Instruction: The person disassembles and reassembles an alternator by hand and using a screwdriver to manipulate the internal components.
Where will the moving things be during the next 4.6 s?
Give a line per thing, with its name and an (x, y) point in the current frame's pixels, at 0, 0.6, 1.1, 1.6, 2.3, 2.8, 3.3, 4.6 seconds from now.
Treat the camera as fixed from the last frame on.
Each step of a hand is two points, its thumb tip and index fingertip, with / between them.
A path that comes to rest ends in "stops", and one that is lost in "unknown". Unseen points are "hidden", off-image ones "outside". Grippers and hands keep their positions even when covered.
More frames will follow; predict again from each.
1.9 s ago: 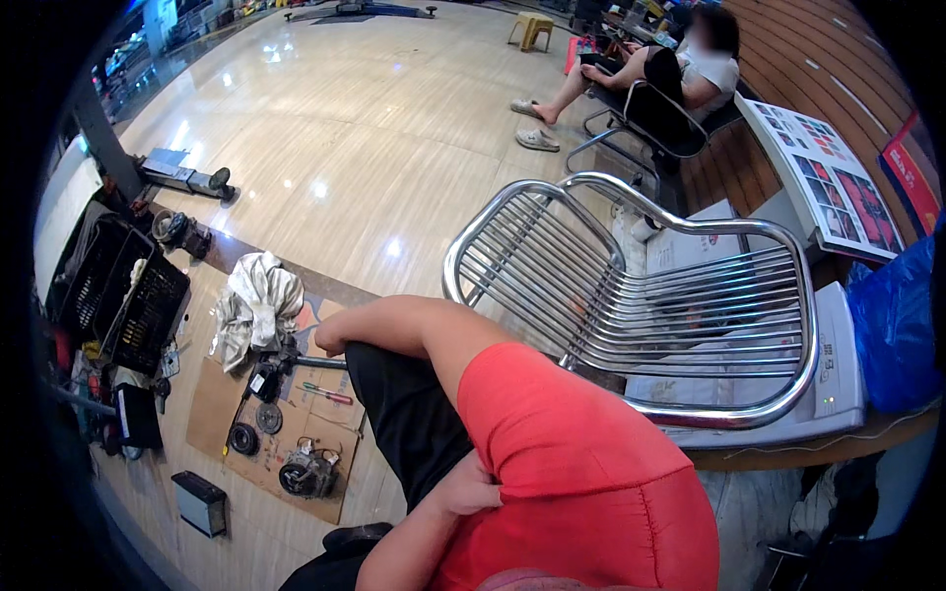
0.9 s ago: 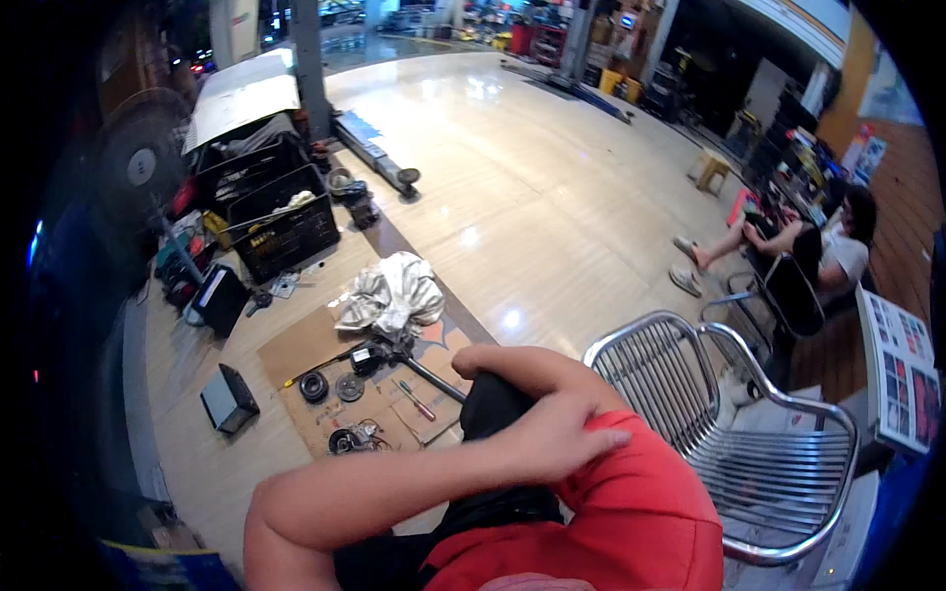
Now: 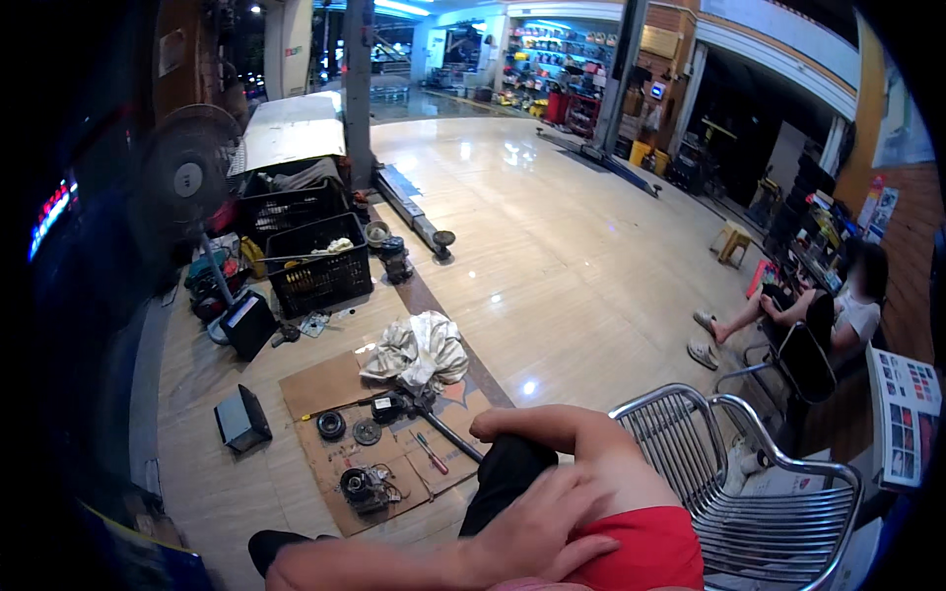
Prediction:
left hand: (610, 525)/(598, 502) (662, 537)/(657, 518) (588, 570)/(586, 551) (371, 566)/(364, 559) (349, 534)/(347, 524) (350, 541)/(347, 524) (318, 501)/(311, 483) (288, 438)/(288, 422)
right hand: (484, 437)/(484, 434) (483, 437)/(481, 434) (476, 435)/(475, 433) (331, 524)/(318, 502) unknown

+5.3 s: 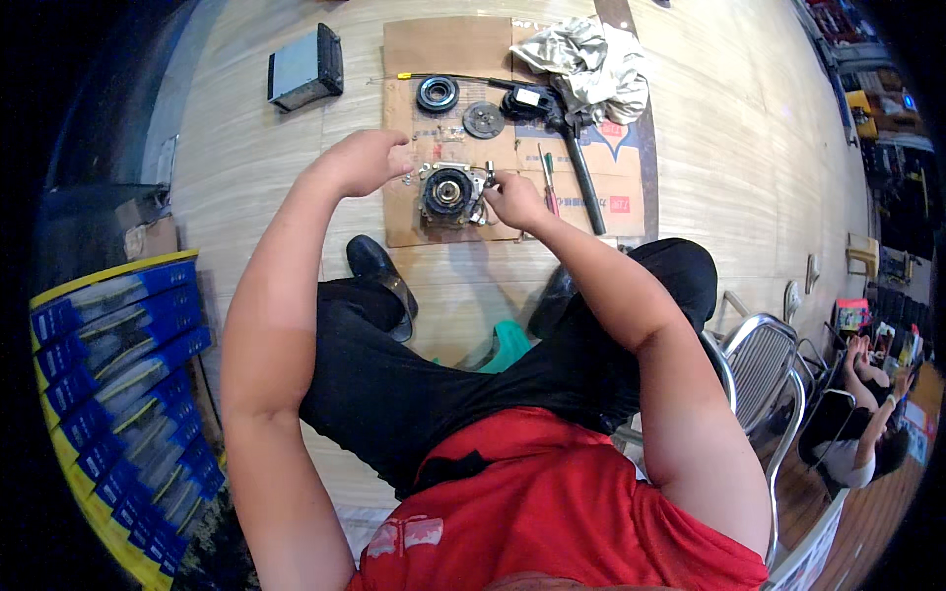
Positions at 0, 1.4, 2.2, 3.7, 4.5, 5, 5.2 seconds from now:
small ratchet wrench: (489, 179) hidden hidden (532, 168) (548, 139) (516, 141) (497, 137)
left hand: (407, 168)/(402, 142) (443, 159)/(438, 131) (454, 151)/(446, 126) (430, 166)/(425, 141) (460, 141)/(458, 113) (454, 146)/(449, 120) (455, 151)/(450, 126)
right hand: (487, 192)/(493, 188) (485, 215)/(489, 214) (478, 212)/(481, 213) (525, 171)/(531, 169) (544, 150)/(555, 152) (509, 153)/(527, 157) (493, 150)/(507, 158)

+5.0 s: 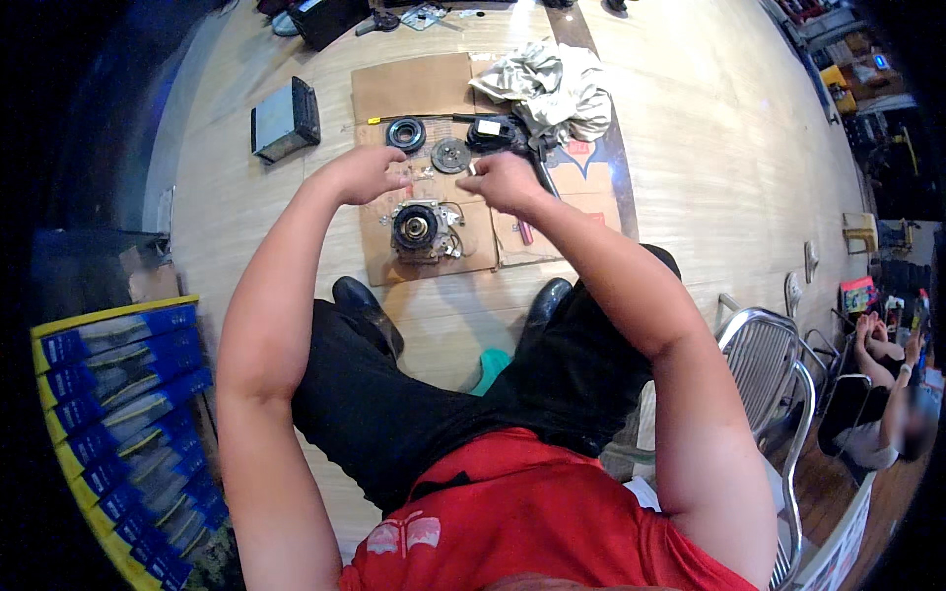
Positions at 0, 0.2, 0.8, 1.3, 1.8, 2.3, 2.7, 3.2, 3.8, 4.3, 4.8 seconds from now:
small ratchet wrench: (475, 171) (459, 169) (445, 173) (430, 171) (423, 175) (424, 172) (425, 170) (427, 169) (449, 205) (448, 207) (454, 215)
right hand: (461, 183)/(481, 184) (448, 182)/(464, 188) (436, 181)/(455, 183) (422, 184)/(441, 186) (423, 189)/(435, 185) (422, 192)/(431, 189) (422, 192)/(431, 185) (420, 183)/(432, 179) (442, 200)/(448, 210) stops

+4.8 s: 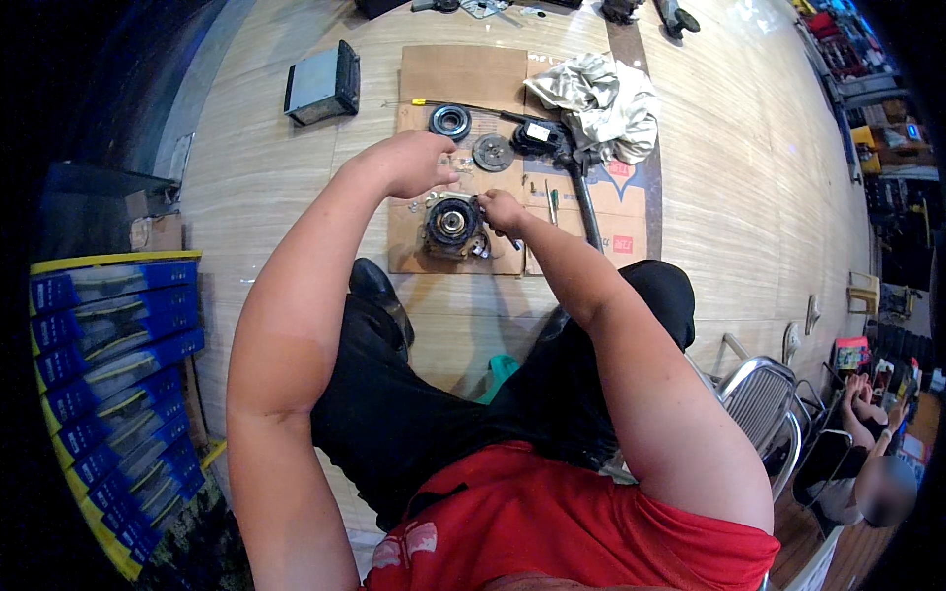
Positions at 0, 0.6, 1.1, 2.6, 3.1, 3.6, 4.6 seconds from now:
small ratchet wrench: (489, 216) (489, 231) (483, 209) (479, 204) (466, 203) (478, 200) (468, 206)

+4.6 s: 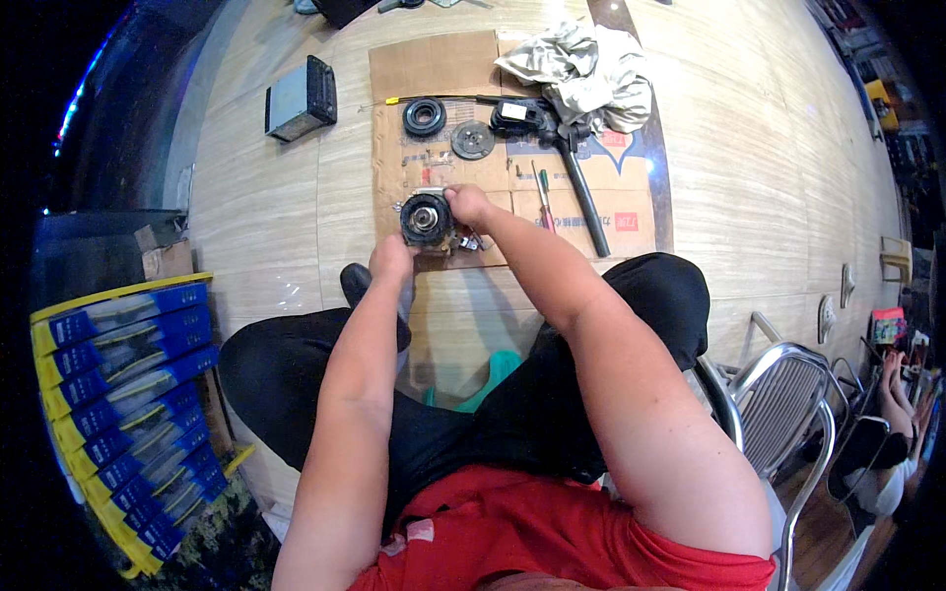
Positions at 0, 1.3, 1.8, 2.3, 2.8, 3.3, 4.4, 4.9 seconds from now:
small ratchet wrench: (452, 197) (452, 190) (456, 193) (454, 141) (428, 39) (539, 104) (484, 179) (451, 172)
left hand: (417, 249)/(405, 244) (416, 247)/(407, 241) (413, 249)/(404, 244) (412, 252)/(402, 230) (341, 104)/(349, 86) outside (358, 216)/(388, 211) (385, 143)/(382, 133)
right hand: (446, 189)/(445, 197) (445, 189)/(457, 197) (445, 198)/(459, 200) (444, 144)/(454, 148) (409, 74)/(430, 76) (517, 116)/(537, 133) (487, 150)/(497, 159) (442, 167)/(454, 169)

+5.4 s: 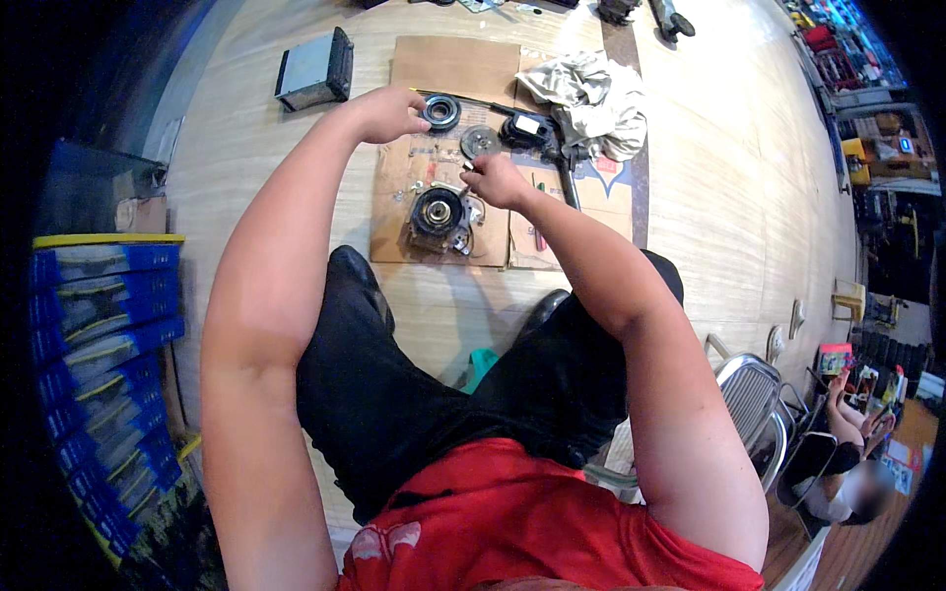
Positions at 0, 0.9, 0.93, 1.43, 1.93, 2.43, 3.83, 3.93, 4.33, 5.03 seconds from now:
small ratchet wrench: (469, 173) (460, 181) (461, 181) (456, 185) (467, 178) (461, 191) (446, 161) (453, 161) (453, 165) (447, 176)
left hand: (427, 129)/(422, 108) (435, 137)/(431, 117) (437, 136)/(434, 117) (454, 134)/(452, 113) (447, 133)/(449, 113) (441, 134)/(450, 113) (420, 135)/(420, 109) (421, 137)/(421, 112) (441, 141)/(441, 120) (432, 139)/(427, 118)
right hand: (463, 176)/(472, 180) (468, 189)/(459, 183) (465, 188)/(458, 182) (453, 186)/(461, 185) (468, 183)/(463, 163) (460, 192)/(454, 189) (454, 183)/(458, 177) (456, 183)/(456, 173) (470, 182)/(450, 170) (445, 180)/(451, 180)

